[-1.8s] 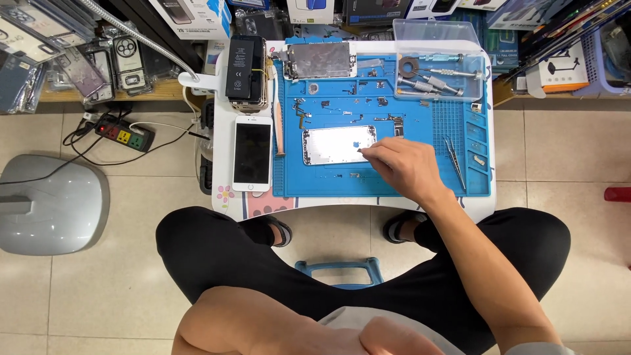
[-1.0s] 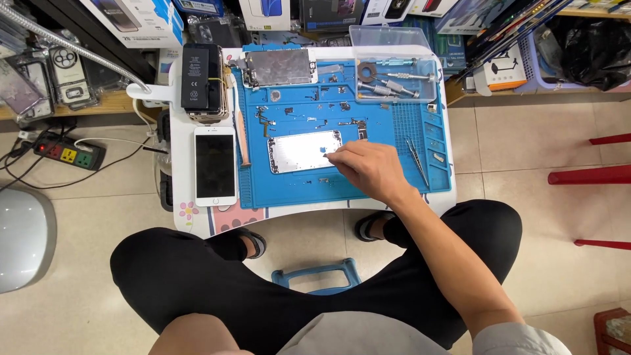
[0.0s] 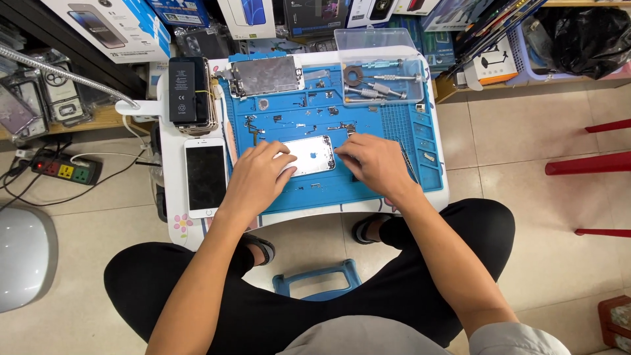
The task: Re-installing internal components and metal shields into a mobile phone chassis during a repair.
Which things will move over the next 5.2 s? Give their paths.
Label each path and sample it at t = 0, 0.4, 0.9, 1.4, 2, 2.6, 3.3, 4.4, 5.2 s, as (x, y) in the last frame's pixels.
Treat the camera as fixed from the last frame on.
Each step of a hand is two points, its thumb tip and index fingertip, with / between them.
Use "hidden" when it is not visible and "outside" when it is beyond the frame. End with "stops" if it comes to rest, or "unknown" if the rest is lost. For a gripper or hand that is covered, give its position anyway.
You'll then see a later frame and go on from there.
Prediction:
right hand: (340, 156)/(336, 156) (341, 158)/(335, 156) (343, 164)/(336, 162) (328, 161)/(321, 161) (327, 173)/(319, 169) (321, 173)/(315, 171) stops

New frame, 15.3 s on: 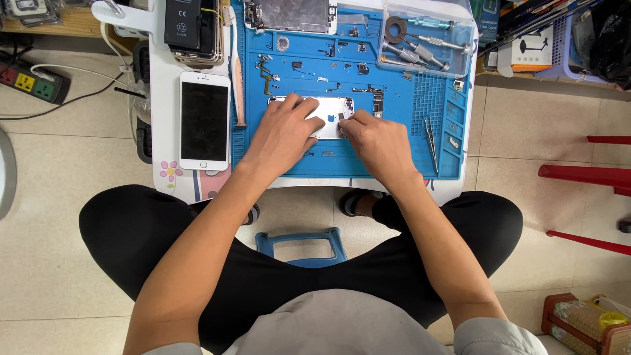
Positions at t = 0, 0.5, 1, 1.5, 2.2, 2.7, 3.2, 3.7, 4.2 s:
small dark metal shield plate: (341, 116) (357, 104) (348, 121) (349, 123) (338, 125) (330, 130) stops
left hand: (318, 137)/(319, 127) (318, 138)/(320, 127) (340, 123)/(343, 127) (344, 122)/(350, 125) (315, 111)/(305, 118) (304, 133)/(307, 114) stops
right hand: (352, 128)/(345, 129) (364, 104)/(357, 106) (358, 116)/(351, 119) (353, 121)/(351, 121) (350, 128)/(341, 125) (345, 135)/(338, 136) (342, 143)/(334, 140) (339, 147)/(332, 145) (333, 142)/(329, 141)

